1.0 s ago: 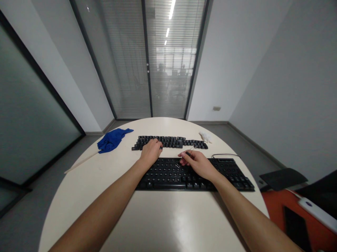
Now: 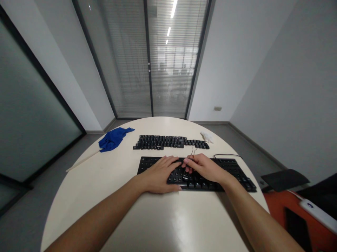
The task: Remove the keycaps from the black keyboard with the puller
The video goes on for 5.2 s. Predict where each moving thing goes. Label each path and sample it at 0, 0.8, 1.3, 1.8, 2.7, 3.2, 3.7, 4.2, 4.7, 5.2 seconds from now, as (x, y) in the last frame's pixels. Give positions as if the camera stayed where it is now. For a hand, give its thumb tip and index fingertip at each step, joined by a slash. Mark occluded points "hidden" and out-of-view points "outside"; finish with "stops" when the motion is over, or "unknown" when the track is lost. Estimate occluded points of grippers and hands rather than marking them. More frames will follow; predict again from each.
wire keycap puller: (190, 157) (182, 162) (184, 158) (184, 155) (184, 156) (183, 156) (181, 158) (187, 154) stops
black keyboard: (193, 174) (184, 172) stops
small black keycap: hidden hidden (174, 175) (171, 168) (170, 166) (171, 167) (171, 170) (166, 158) (166, 147) (166, 147)
left hand: (180, 190)/(184, 164) (169, 186)/(174, 164) (170, 181)/(173, 164) (172, 171)/(171, 168) (170, 168)/(171, 166) (171, 169)/(174, 165) (172, 173)/(173, 170) (166, 160)/(168, 157) (167, 150)/(167, 148) (166, 150)/(166, 148)
right hand: (184, 160)/(185, 169) (174, 168)/(176, 174) (177, 158)/(176, 166) (176, 154)/(171, 158) (177, 155)/(170, 159) (176, 156)/(171, 160) (174, 159)/(170, 162) (181, 152)/(176, 157) (183, 152)/(180, 160) (183, 152)/(179, 159)

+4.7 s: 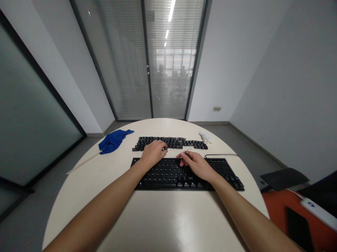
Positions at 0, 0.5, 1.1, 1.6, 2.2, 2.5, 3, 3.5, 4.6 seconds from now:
wire keycap puller: (186, 155) (187, 154) (188, 154) (187, 157) (177, 168) (179, 162) (183, 157) (181, 157) (185, 154)
black keyboard: (184, 174) (184, 174) (184, 174) (184, 174) (178, 173) stops
small black keycap: hidden hidden hidden hidden hidden hidden (173, 171) (169, 169) (166, 159)
left hand: (166, 151)/(166, 149) (165, 151)/(165, 150) (165, 151)/(165, 149) (170, 155)/(169, 153) (167, 168)/(169, 160) (165, 168)/(169, 162) (172, 175)/(171, 168) (171, 172)/(171, 168) (166, 161)/(167, 159)
right hand: (181, 153)/(178, 161) (181, 153)/(178, 160) (183, 151)/(178, 157) (183, 155)/(179, 165) (171, 173)/(170, 178) (173, 167)/(174, 175) (176, 157)/(174, 164) (174, 158)/(170, 163) (180, 153)/(175, 158)

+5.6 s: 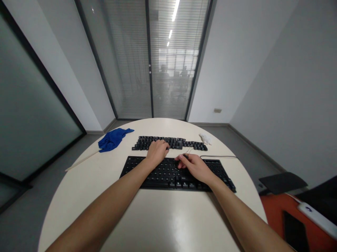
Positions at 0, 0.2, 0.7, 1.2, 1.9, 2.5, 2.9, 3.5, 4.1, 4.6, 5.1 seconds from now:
wire keycap puller: (185, 155) (185, 156) (186, 156) (181, 162) (181, 163) (184, 156) (182, 158) (181, 158) (185, 156) (187, 154) (188, 154)
small black keycap: hidden hidden hidden hidden hidden (174, 171) (170, 167) (169, 169) (165, 161) (169, 154) (172, 147)
left hand: (168, 150)/(168, 149) (167, 151)/(168, 150) (170, 152)/(169, 151) (167, 171)/(173, 165) (166, 171)/(171, 165) (170, 171)/(169, 164) (168, 170)/(170, 167) (168, 170)/(172, 167) (166, 165)/(169, 160) (168, 156)/(170, 152) (172, 150)/(173, 148)
right hand: (179, 155)/(176, 162) (179, 155)/(176, 162) (181, 154)/(175, 161) (175, 163)/(172, 172) (174, 168)/(176, 175) (176, 155)/(174, 161) (173, 158)/(169, 160) (173, 160)/(169, 163) (177, 155)/(174, 160) (182, 153)/(178, 157) (182, 153)/(178, 158)

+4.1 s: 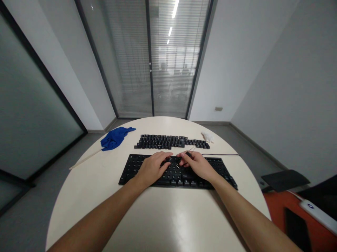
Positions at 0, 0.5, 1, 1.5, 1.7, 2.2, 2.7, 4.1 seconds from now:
wire keycap puller: (188, 154) (190, 152) (191, 152) (191, 152) (191, 152) (192, 153) (194, 154) (192, 165)
small black keycap: (169, 159) (173, 152) (175, 145) (174, 147) stops
left hand: (169, 163)/(172, 158) (171, 154)/(174, 151) (175, 148)/(176, 147) (173, 149)/(175, 148) (174, 149)/(175, 148) (174, 148)/(174, 148) (180, 165)/(182, 159) (172, 173)/(176, 168)
right hand: (181, 153)/(177, 158) (185, 151)/(181, 155) (185, 151)/(181, 157) (185, 152)/(182, 158) (185, 151)/(182, 158) (185, 151)/(181, 157) (188, 154)/(184, 160) (187, 159)/(192, 167)

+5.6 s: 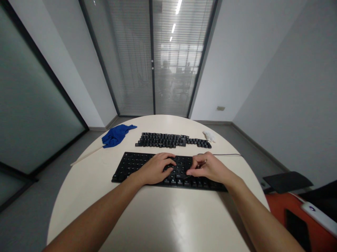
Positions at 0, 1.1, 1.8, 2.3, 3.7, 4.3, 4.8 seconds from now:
wire keycap puller: (197, 167) (190, 164) (185, 166) (189, 163) (193, 163) stops
left hand: (172, 169)/(176, 166) (171, 169)/(177, 166) (172, 169)/(177, 166) (172, 169)/(178, 166) (177, 178)/(182, 175) (179, 178)/(181, 175) (176, 172)/(182, 166)
right hand: (187, 174)/(194, 174) (179, 164)/(190, 172) (175, 165)/(186, 172) (181, 162)/(189, 171) (185, 159)/(186, 169) (190, 153)/(191, 165) (192, 148)/(191, 159)

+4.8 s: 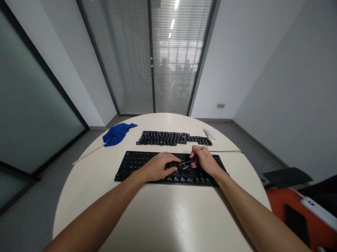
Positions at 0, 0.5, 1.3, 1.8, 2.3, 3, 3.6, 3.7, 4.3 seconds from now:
wire keycap puller: (194, 158) (191, 157) (189, 153) (187, 153) (187, 152) (185, 158) hidden hidden hidden
wide black keycap: (184, 170) (180, 167) (177, 162) (179, 169) (178, 164) (177, 157) (175, 157) (175, 156) (171, 152)
left hand: (177, 169)/(182, 163) (178, 168)/(181, 165) (177, 164)/(177, 159) (180, 173)/(179, 168) (178, 168)/(178, 165) (175, 160)/(177, 158) (177, 163)/(173, 163) (177, 162)/(173, 163) (175, 157)/(173, 155)
right hand: (192, 145)/(191, 157) (182, 160)/(185, 157) (183, 152)/(184, 153) (181, 154)/(183, 157) (182, 155)/(181, 150) (180, 160)/(176, 156) (178, 158)/(176, 156) (178, 158)/(177, 156) (178, 157)/(174, 154)

